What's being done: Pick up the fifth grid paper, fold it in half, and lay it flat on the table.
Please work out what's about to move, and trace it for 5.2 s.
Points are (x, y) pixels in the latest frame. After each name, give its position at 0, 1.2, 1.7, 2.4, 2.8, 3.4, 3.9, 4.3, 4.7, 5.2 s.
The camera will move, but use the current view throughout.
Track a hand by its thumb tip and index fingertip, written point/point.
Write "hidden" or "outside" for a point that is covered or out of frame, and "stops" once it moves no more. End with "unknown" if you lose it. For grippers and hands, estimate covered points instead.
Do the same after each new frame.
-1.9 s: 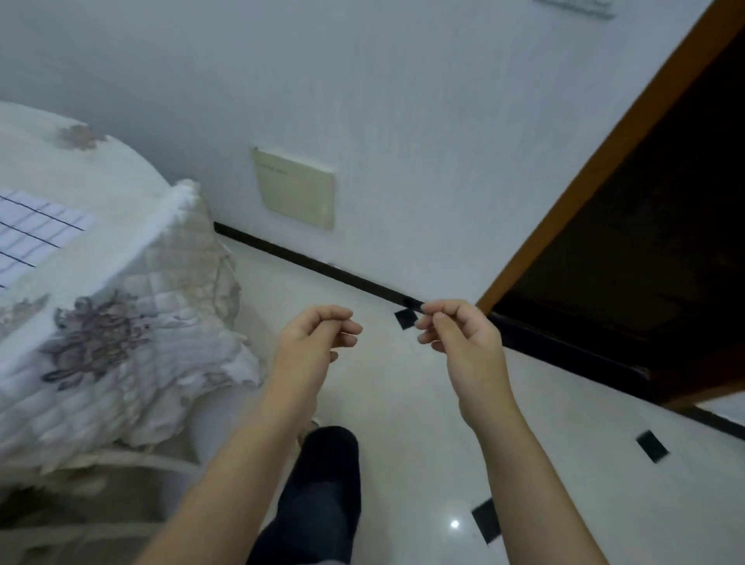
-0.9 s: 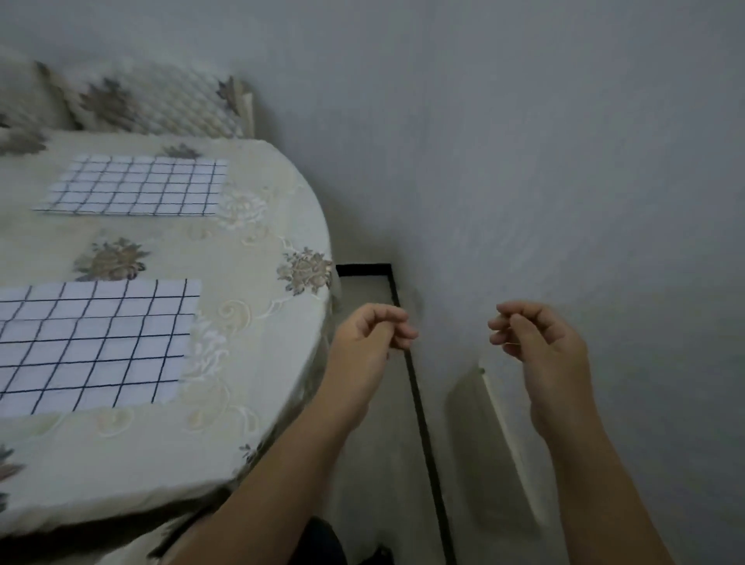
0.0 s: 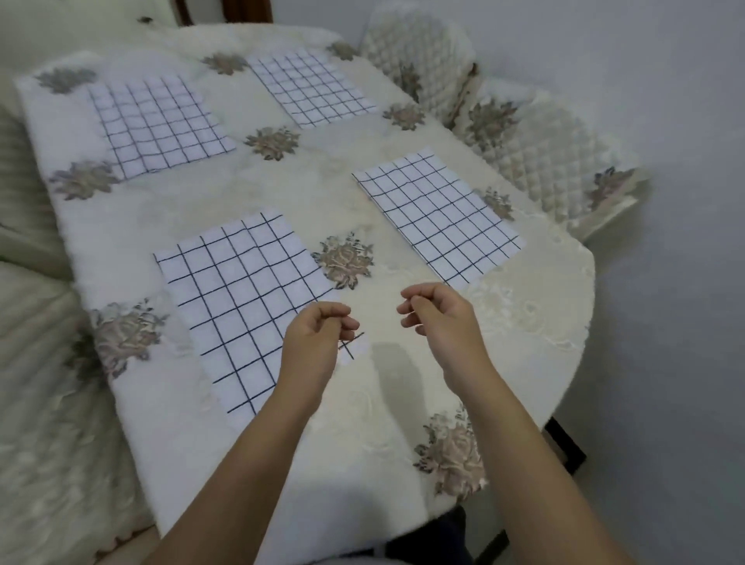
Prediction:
left hand: (334, 319)/(351, 308) (213, 372)/(200, 362) (246, 367)/(248, 353) (238, 343)/(228, 332) (248, 291)/(232, 279) (204, 254)/(187, 238) (151, 287)/(125, 274) (257, 330)/(249, 312) (236, 361)/(219, 351) (266, 382)/(242, 377)
right hand: (415, 298)/(402, 293) (333, 294)/(338, 292) (326, 286)/(328, 283) (315, 287)/(315, 276) (268, 267)/(261, 245) (219, 253)/(212, 237) (289, 230)/(293, 209) (285, 318)/(278, 299) (326, 303)/(329, 284) (385, 308)/(367, 294)

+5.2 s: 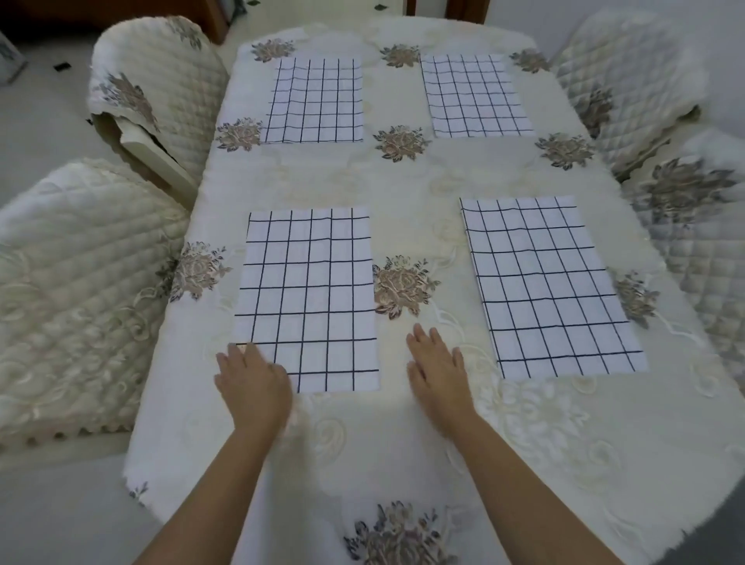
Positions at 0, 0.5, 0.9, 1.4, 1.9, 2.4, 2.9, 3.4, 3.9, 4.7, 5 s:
white grid paper: (545, 282) (541, 282) (535, 283) stops
left hand: (266, 367)/(253, 351) (490, 322)/(479, 311) (482, 306)/(476, 302) (471, 304)/(467, 303) (519, 328)/(497, 302) (493, 304)/(489, 300) (489, 267)/(472, 250) (497, 234)/(479, 215) (459, 242)/(442, 219) (509, 353)/(499, 321) (481, 371)/(475, 344)
right hand: (409, 359)/(405, 333) (602, 311)/(600, 299) (609, 311)/(617, 309) (600, 309)/(601, 301) (530, 327)/(519, 312) (554, 303)/(549, 287) (564, 266)/(558, 248) (503, 244)/(496, 230) (558, 232)/(567, 215) (544, 330)/(544, 315) (571, 351)/(568, 330)

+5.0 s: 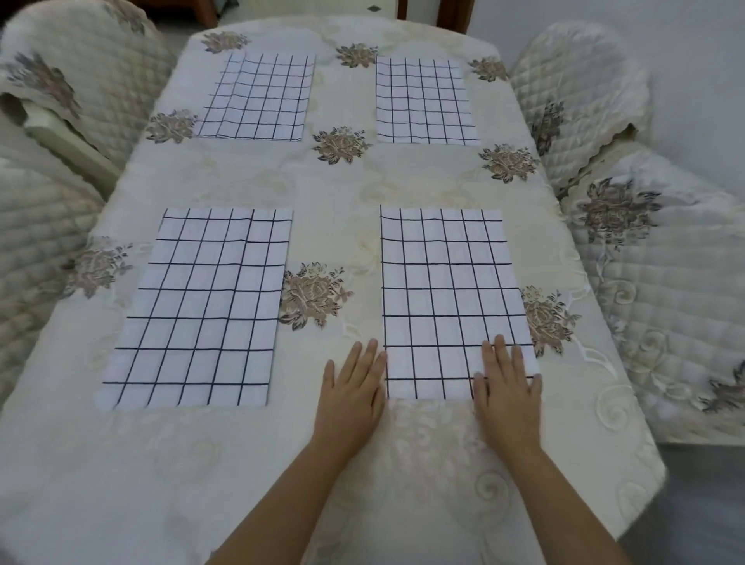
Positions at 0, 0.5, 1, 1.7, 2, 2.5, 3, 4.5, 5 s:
left hand: (380, 389)/(383, 360) (185, 422)/(202, 410) outside outside outside outside outside outside outside
right hand: (477, 372)/(483, 349) (256, 410)/(254, 381) outside outside outside outside outside outside outside

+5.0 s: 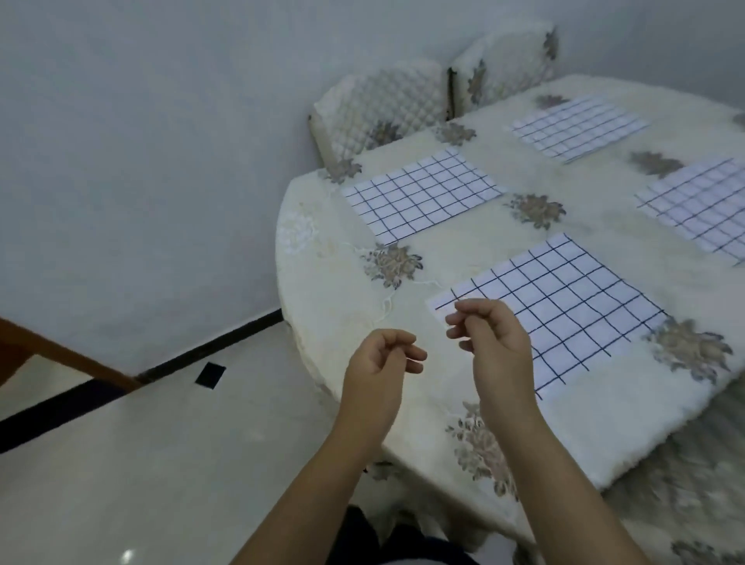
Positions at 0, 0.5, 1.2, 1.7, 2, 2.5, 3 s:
left hand: (397, 347)/(418, 343) (453, 272)/(466, 272) (477, 293)/(486, 292) (533, 277)/(548, 271) (527, 270)/(540, 263) (501, 259)/(512, 241) (447, 283)/(458, 280)
right hand: (466, 317)/(452, 307) (514, 285)/(506, 268) (494, 310)/(511, 303) (546, 296)/(560, 300) (561, 291)/(578, 287) (594, 339)/(616, 340) (540, 371)/(561, 369)

